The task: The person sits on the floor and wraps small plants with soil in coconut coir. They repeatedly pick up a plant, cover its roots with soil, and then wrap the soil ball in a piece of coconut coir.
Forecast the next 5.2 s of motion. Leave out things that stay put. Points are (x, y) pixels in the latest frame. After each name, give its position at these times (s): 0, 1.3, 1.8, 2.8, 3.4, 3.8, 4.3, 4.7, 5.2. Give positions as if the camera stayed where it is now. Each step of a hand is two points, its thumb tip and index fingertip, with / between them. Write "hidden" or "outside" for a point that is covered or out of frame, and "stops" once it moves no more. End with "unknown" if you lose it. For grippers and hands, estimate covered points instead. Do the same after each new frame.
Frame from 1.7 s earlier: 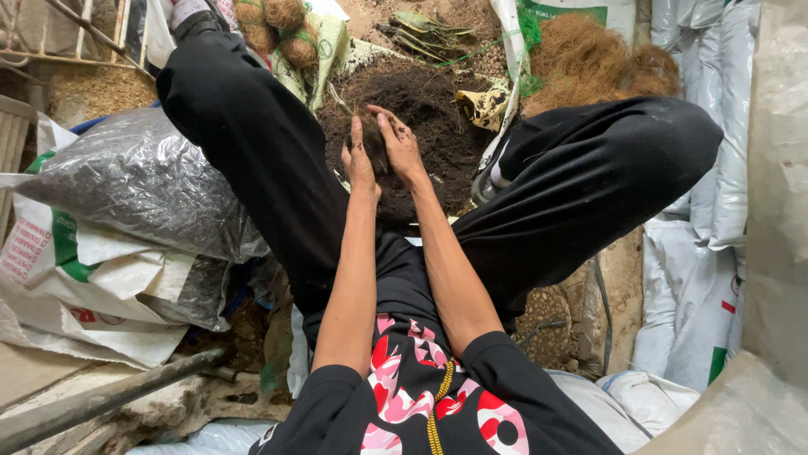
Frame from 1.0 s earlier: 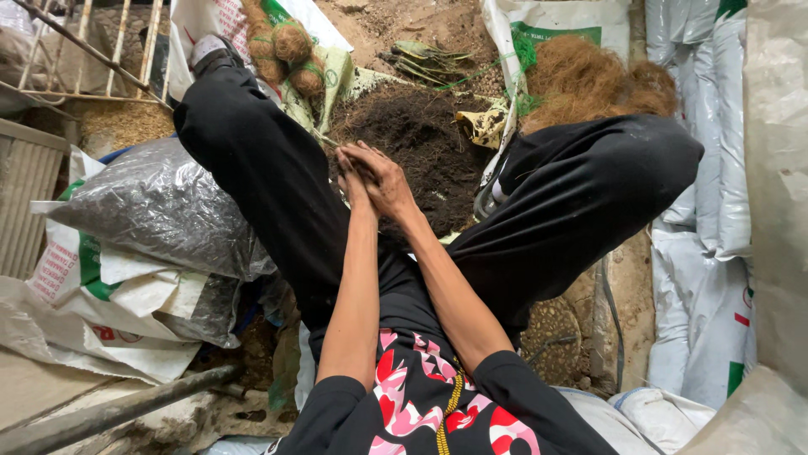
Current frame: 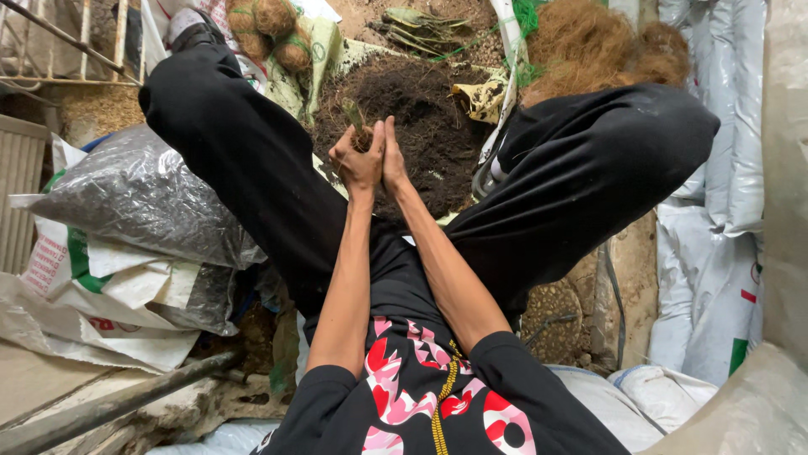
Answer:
small plant with soil root ball: (364, 136) (343, 139) (372, 143) (365, 130) (364, 132) (355, 128) (355, 132) (356, 132) (362, 128)
left hand: (379, 123)/(368, 129) (352, 132)/(325, 139) (335, 129)/(339, 135) (359, 120)/(356, 117) (348, 122)/(346, 119) (354, 121)/(360, 114) (331, 131)/(357, 121) (334, 132)/(354, 120) (367, 122)/(367, 114)
right hand: (392, 123)/(362, 133) (365, 197)/(360, 173) (427, 111)/(438, 115) (373, 116)/(368, 100) (381, 119)/(370, 107) (372, 118)/(361, 105) (365, 124)/(359, 103) (371, 124)/(359, 103) (385, 117)/(370, 102)

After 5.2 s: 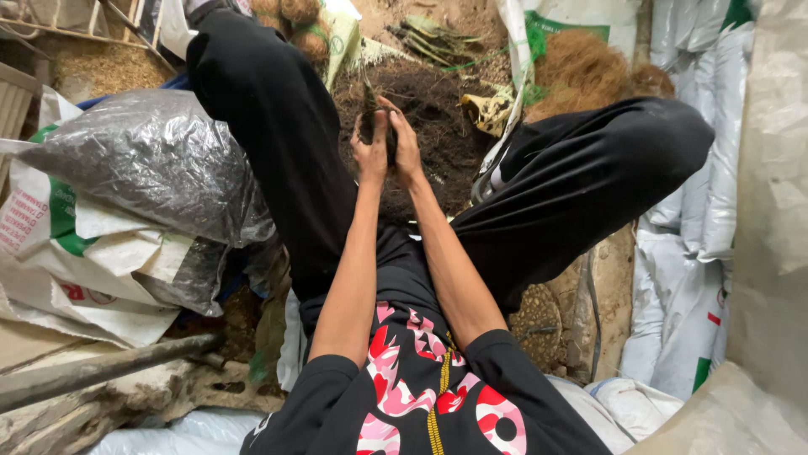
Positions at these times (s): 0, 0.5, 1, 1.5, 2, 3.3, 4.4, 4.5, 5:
small plant with soil root ball: (371, 124) (377, 123) (370, 124) (368, 133) (394, 124) (362, 139) (354, 152) (357, 155) (366, 159)
left hand: (377, 118)/(376, 112) (384, 116)/(380, 114) (381, 118)/(369, 119) (387, 121)/(375, 135) (381, 118)/(385, 124) (383, 128)/(376, 141) (348, 141)/(330, 143) (344, 144)/(335, 146) (339, 152)/(338, 157)
right hand: (395, 115)/(381, 100) (412, 114)/(385, 113) (403, 120)/(380, 121) (396, 125)/(373, 128) (424, 123)/(388, 132) (395, 128)/(399, 108) (354, 162)/(356, 137) (357, 171)/(361, 148) (402, 163)/(416, 166)

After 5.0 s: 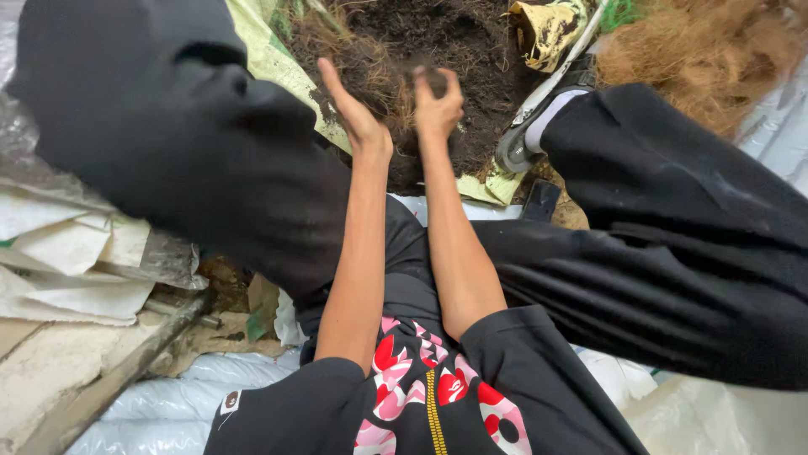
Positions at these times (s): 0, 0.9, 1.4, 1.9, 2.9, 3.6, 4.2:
small plant with soil root ball: (366, 72) (397, 51) (390, 45) (361, 40) (357, 50) (392, 64) (365, 53)
left hand: (325, 69)/(325, 59) (382, 46)/(386, 27) (387, 47)/(370, 28) (383, 45)/(334, 46) (379, 50)/(331, 50) (368, 51)/(373, 34) (375, 50)/(345, 45)
right hand: (418, 70)/(438, 70) (400, 68)/(420, 40) (422, 53)/(435, 36) (419, 83)/(443, 60) (402, 95)/(418, 74) (456, 44)/(439, 33) (428, 76)/(435, 55)

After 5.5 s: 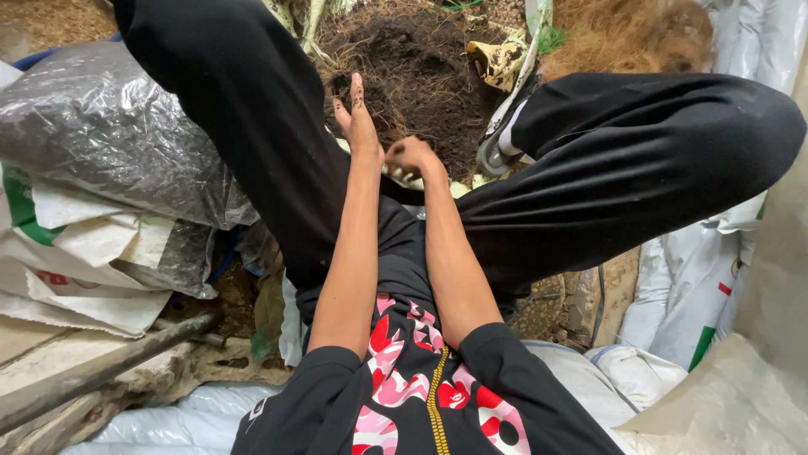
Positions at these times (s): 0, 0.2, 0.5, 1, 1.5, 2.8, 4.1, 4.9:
small plant with soil root ball: (352, 92) (356, 93) (362, 94) (363, 84) (368, 85) (375, 85) (359, 85) (381, 89)
left hand: (357, 80)/(335, 97) (356, 78)/(335, 94) (369, 79)/(343, 89) (368, 79)/(346, 91) (360, 83)/(356, 78) (395, 75)/(383, 73) (370, 77)/(332, 85) (347, 73)/(365, 68)
right hand: (387, 159)/(394, 153) (385, 147)/(417, 117) (390, 149)/(411, 119) (418, 63)/(415, 57) (380, 82)/(377, 61) (410, 78)/(375, 80) (384, 152)/(385, 128) (419, 48)/(393, 46)

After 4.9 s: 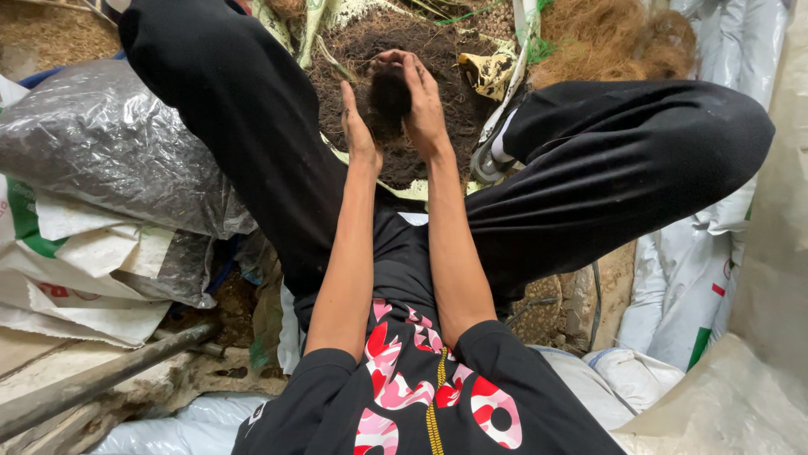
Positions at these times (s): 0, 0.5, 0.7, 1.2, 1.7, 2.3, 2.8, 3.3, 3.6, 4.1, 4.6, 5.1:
small plant with soil root ball: (376, 101) (366, 92) (365, 93) (365, 99) (358, 103) (373, 97) (356, 89) (363, 106) (367, 104) (371, 99) (378, 103) (365, 94)
left hand: (343, 87)/(360, 82) (362, 88)/(378, 85) (377, 94)/(382, 90) (367, 87)/(376, 87) (374, 93)/(374, 98) (393, 96)/(385, 92) (377, 88)/(338, 82) (340, 84)/(356, 88) (337, 88)/(342, 91) (354, 92)/(357, 98) (352, 90)/(369, 84) (386, 95)/(365, 82)
right hand: (411, 62)/(386, 60) (388, 78)/(380, 66) (391, 83)/(383, 67) (396, 78)/(382, 70) (403, 87)/(378, 80) (406, 82)/(372, 97) (420, 86)/(409, 68) (374, 162)/(394, 124) (378, 155)/(388, 134) (419, 66)/(403, 66) (397, 70)/(385, 64) (395, 84)/(384, 72)

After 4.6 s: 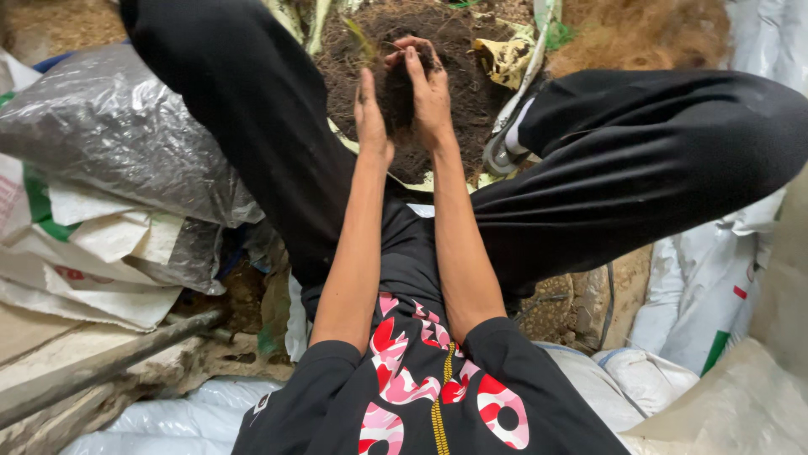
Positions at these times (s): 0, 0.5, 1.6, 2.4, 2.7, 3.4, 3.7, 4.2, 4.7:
small plant with soil root ball: (389, 88) (376, 78) (377, 90) (381, 88) (389, 74) (381, 86) (385, 67) (359, 77) (363, 80)
left hand: (362, 74)/(380, 67) (398, 80)/(376, 66) (359, 79)/(366, 72) (398, 90)/(395, 84) (380, 73)/(382, 67) (402, 77)/(390, 87) (406, 75)/(370, 56) (364, 74)/(330, 75) (380, 79)/(346, 75)
right hand: (409, 53)/(397, 47) (407, 68)/(396, 55) (415, 63)/(413, 51) (416, 69)/(401, 67) (426, 67)/(398, 72) (412, 74)/(383, 89) (431, 69)/(401, 61) (384, 132)/(397, 106) (384, 148)/(388, 132)

